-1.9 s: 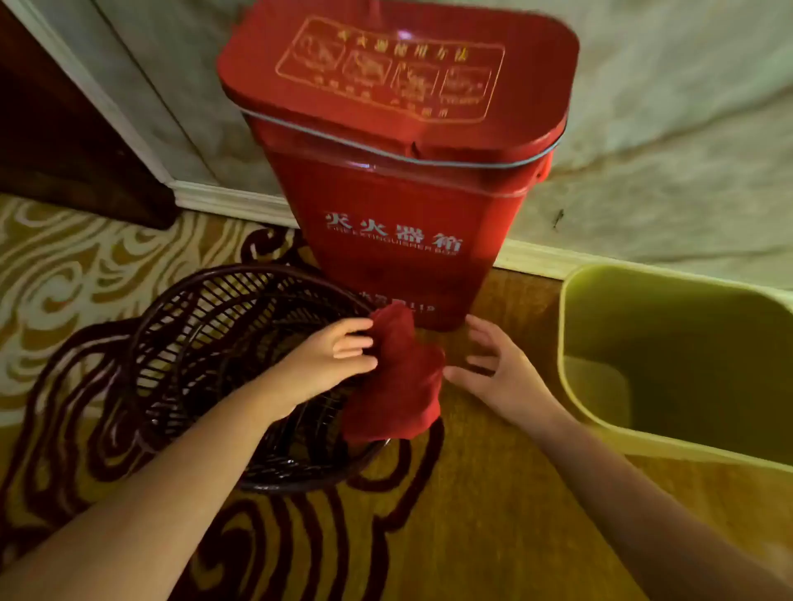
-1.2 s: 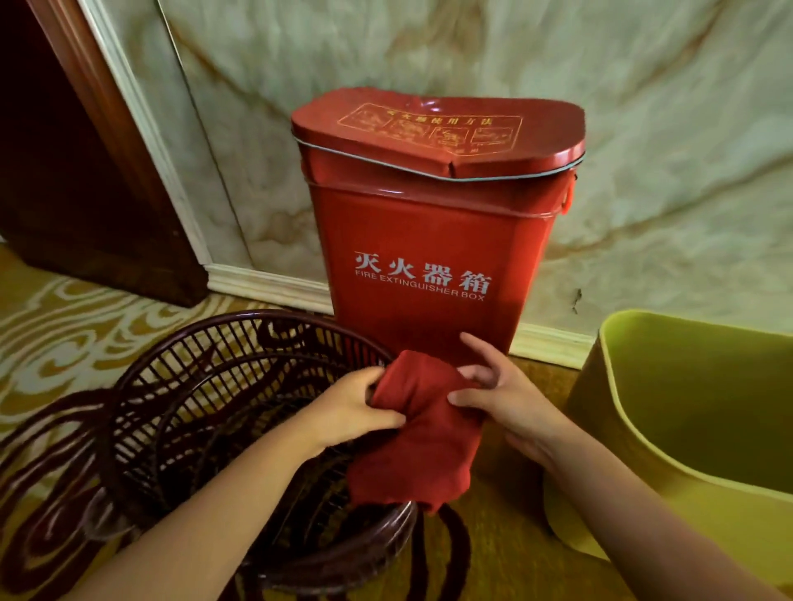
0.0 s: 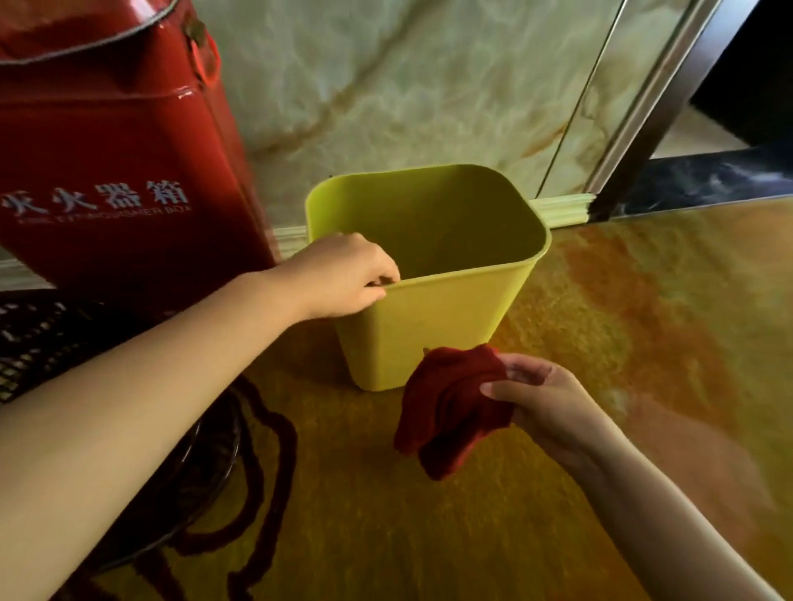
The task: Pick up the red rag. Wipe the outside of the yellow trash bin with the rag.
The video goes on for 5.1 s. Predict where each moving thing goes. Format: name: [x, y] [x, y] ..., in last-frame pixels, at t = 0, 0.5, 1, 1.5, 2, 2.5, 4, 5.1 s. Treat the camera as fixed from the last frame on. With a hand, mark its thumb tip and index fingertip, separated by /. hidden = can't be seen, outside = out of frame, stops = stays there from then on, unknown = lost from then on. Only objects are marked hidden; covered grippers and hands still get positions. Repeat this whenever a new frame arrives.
red rag: [451, 404] [499, 243] [385, 251] [431, 299] [463, 277] [484, 268] [491, 265] [467, 227]
yellow trash bin: [424, 273] [383, 307] [374, 322] [364, 308] [373, 311] [404, 291] [417, 266] [397, 246]
left hand: [388, 285]/[406, 278] [336, 251]/[339, 236] [314, 263]/[329, 259] [286, 265]/[304, 251] [281, 304]/[307, 250] [400, 252]/[438, 205] [369, 262]/[372, 183] [372, 268]/[358, 185]
right hand: [480, 394]/[472, 366] [476, 212]/[498, 166] [323, 277]/[324, 212] [374, 291]/[388, 251] [433, 262]/[447, 237] [439, 241]/[452, 195] [425, 214]/[444, 184] [451, 204]/[447, 190]

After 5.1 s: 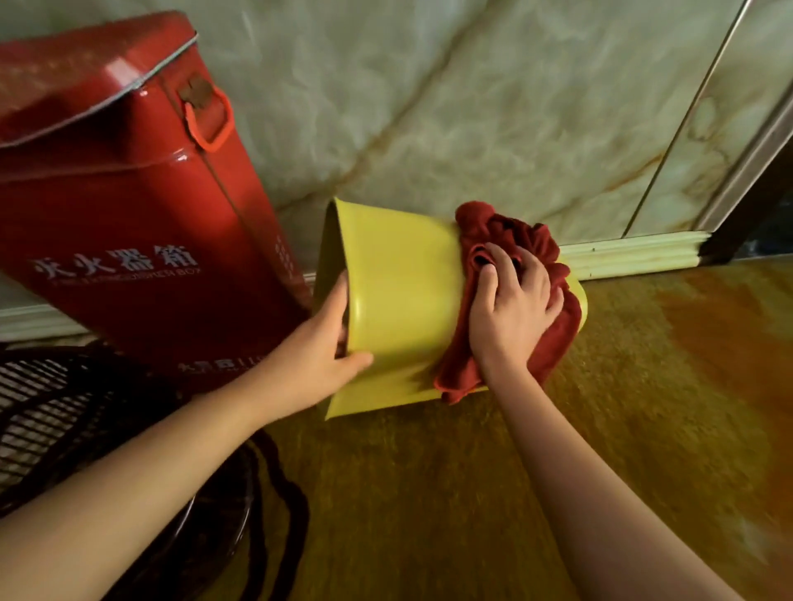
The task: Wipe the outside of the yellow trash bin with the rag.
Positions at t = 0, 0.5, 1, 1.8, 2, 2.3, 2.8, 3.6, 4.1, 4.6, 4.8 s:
red rag: [511, 297] [514, 309] [546, 315] [476, 377] [430, 310] [487, 381] [515, 301] [460, 298] [486, 393] [505, 355] [506, 353]
yellow trash bin: [428, 310] [421, 320] [422, 298] [398, 298] [408, 301] [401, 295] [446, 282] [448, 280] [458, 273] [455, 253] [431, 293]
left hand: [379, 352]/[365, 250] [391, 276]/[429, 233] [412, 279]/[443, 230] [408, 245]/[436, 225] [396, 263]/[404, 284] [351, 332]/[336, 323] [471, 292]/[467, 281] [426, 272]/[473, 257] [472, 267]/[500, 263] [408, 266]/[416, 265] [489, 272]/[491, 271]
right hand: [491, 267]/[490, 245] [487, 260]/[486, 227] [499, 297]/[508, 256] [460, 325]/[476, 301] [407, 237]/[418, 199] [494, 308]/[496, 294] [521, 261]/[534, 212] [426, 262]/[443, 216] [535, 357]/[543, 358] [538, 325]/[543, 321] [534, 316]/[548, 306]

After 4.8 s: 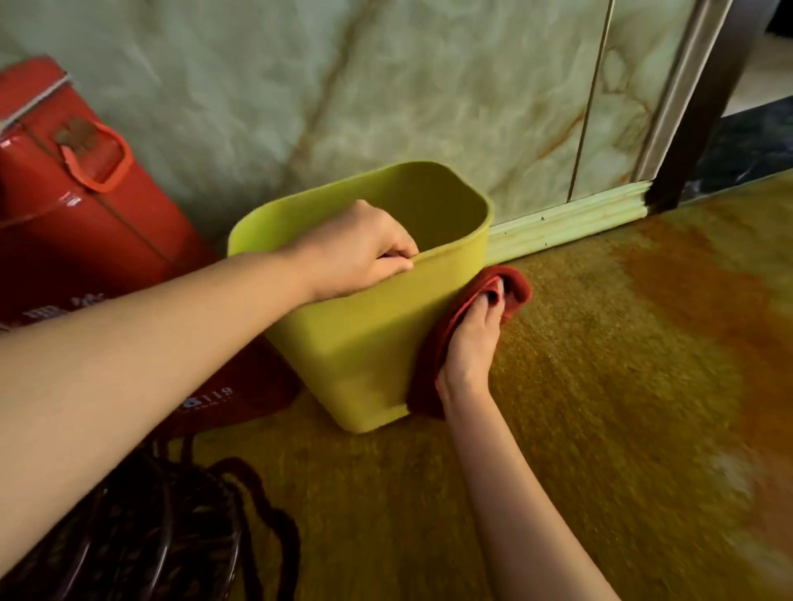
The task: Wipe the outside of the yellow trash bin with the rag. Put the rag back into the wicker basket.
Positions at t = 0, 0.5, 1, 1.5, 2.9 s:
red rag: [461, 337] [421, 355] [431, 483] [291, 576] [75, 572]
left hand: [411, 260]/[415, 258] [317, 351]/[350, 280] [272, 437]/[278, 387] [270, 540]/[285, 509] [25, 545]/[33, 523]
right hand: [478, 295]/[494, 282] [409, 318]/[429, 293] [410, 417]/[423, 417] [280, 503]/[284, 489] [109, 513]/[79, 478]

